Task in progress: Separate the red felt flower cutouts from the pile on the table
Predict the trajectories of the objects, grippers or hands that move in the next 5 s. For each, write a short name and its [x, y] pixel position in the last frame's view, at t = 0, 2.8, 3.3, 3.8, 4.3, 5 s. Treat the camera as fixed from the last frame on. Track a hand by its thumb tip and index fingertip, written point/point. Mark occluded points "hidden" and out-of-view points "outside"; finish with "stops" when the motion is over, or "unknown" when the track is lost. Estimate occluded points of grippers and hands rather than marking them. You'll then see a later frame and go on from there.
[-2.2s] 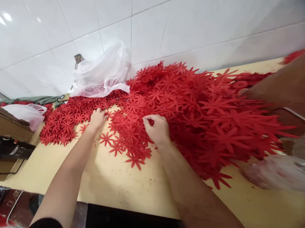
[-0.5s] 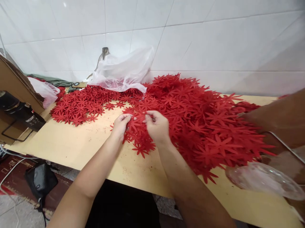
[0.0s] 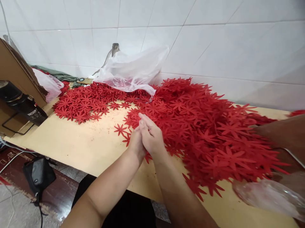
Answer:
left hand: [148, 124]/[152, 123] [148, 124]/[164, 118] [152, 123]/[173, 118] [142, 116]/[157, 110] [136, 119]/[152, 113] [137, 118]/[154, 112]
right hand: [139, 121]/[135, 115] [163, 134]/[154, 117] [176, 127]/[158, 112] [154, 114]/[149, 103] [146, 115]/[147, 105] [143, 116]/[142, 104]

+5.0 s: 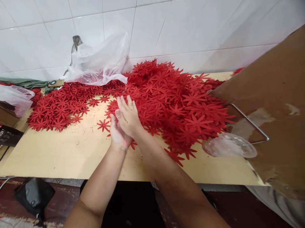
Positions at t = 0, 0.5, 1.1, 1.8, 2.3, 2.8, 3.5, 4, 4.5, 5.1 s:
stack of red felt flower cutouts: hidden [130, 118] [128, 122] [128, 122] [133, 122] [131, 117] [127, 113] [124, 120] [126, 115] [125, 116]
left hand: [112, 113]/[126, 103] [129, 118]/[129, 114] [124, 119]/[125, 117] [124, 118]/[125, 116] [129, 119]/[131, 116] [132, 117]/[129, 117] [128, 115]/[125, 115] [126, 113]/[121, 117] [131, 112]/[127, 110] [125, 111]/[123, 111]
right hand: [114, 110]/[114, 97] [137, 99]/[126, 98] [240, 130]/[237, 131] unknown

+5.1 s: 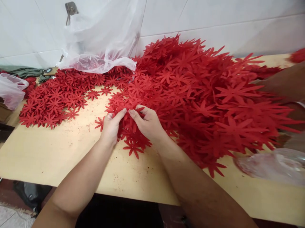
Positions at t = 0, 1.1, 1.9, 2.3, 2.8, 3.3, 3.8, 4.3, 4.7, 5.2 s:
left hand: [128, 108]/[126, 109] [124, 108]/[121, 108] [136, 113]/[131, 114] [134, 111]/[130, 111] [130, 112]/[127, 111] [130, 110]/[125, 110] [135, 113]/[128, 115] [128, 113]/[121, 111] [128, 114]/[123, 111] [129, 112]/[124, 108]
right hand: [126, 111]/[130, 116] [136, 104]/[140, 108] [137, 109]/[141, 108] [130, 111]/[135, 113] [130, 109]/[133, 111] [128, 114]/[131, 112] [136, 108]/[138, 109] [144, 101]/[146, 103] [127, 115]/[128, 115] [147, 98]/[151, 105]

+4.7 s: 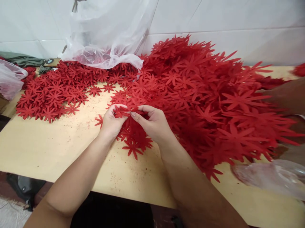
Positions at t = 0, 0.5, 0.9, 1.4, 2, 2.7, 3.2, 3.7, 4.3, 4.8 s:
stack of red felt flower cutouts: [126, 112] [126, 113] [127, 112] [126, 112] [124, 109] [122, 108] [124, 110] [126, 113] [136, 110] [134, 110]
left hand: [130, 113]/[125, 109] [132, 111]/[127, 106] [134, 113]/[128, 109] [132, 108]/[128, 109] [128, 107]/[126, 106] [131, 107]/[126, 105] [130, 105]/[125, 106] [124, 102]/[133, 105] [140, 112]/[142, 111] [137, 110]/[133, 109]
right hand: [129, 114]/[130, 114] [151, 98]/[154, 105] [145, 102]/[148, 109] [131, 112]/[130, 113] [142, 103]/[142, 107] [143, 100]/[149, 113] [157, 96]/[149, 107] [128, 114]/[128, 108] [142, 107]/[141, 106] [140, 110]/[146, 115]

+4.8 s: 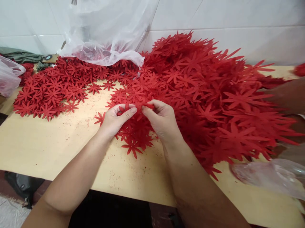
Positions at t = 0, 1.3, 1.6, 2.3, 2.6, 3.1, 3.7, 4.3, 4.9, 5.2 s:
stack of red felt flower cutouts: [134, 108] [129, 106] [126, 107] [125, 108] [120, 108] [127, 107] [124, 106] [127, 110] [125, 107] [129, 110]
left hand: [137, 108]/[134, 107] [132, 110]/[131, 108] [130, 109]/[130, 109] [128, 109]/[127, 111] [119, 109]/[121, 105] [128, 104]/[125, 110] [125, 102]/[120, 110] [132, 108]/[126, 112] [129, 102]/[126, 111] [129, 102]/[132, 109]
right hand: [140, 108]/[146, 114] [130, 112]/[134, 105] [128, 113]/[133, 101] [143, 101]/[146, 104] [142, 100]/[146, 114] [128, 114]/[130, 116] [139, 102]/[146, 116] [142, 103]/[140, 100] [150, 101]/[156, 92] [129, 113]/[129, 107]

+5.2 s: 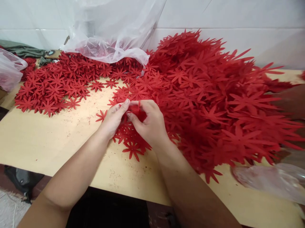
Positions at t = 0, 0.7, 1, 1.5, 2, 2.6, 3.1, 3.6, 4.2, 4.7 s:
stack of red felt flower cutouts: [132, 108] [131, 108] [134, 107] [129, 106] [136, 106] [133, 106] [113, 101] [115, 102] [117, 100] [135, 107]
left hand: [132, 100]/[135, 107] [137, 106]/[132, 111] [135, 104]/[133, 111] [129, 103]/[131, 112] [139, 109]/[137, 100] [129, 104]/[129, 106] [111, 98]/[111, 100] [116, 103]/[117, 101] [119, 99]/[119, 103] [130, 105]/[131, 108]
right hand: [132, 111]/[132, 105] [144, 107]/[141, 99] [137, 108]/[139, 106] [147, 101]/[151, 109] [139, 105]/[142, 106] [137, 107]/[143, 106] [138, 110]/[140, 105] [143, 108]/[146, 104] [155, 103]/[158, 95] [146, 109]/[141, 106]

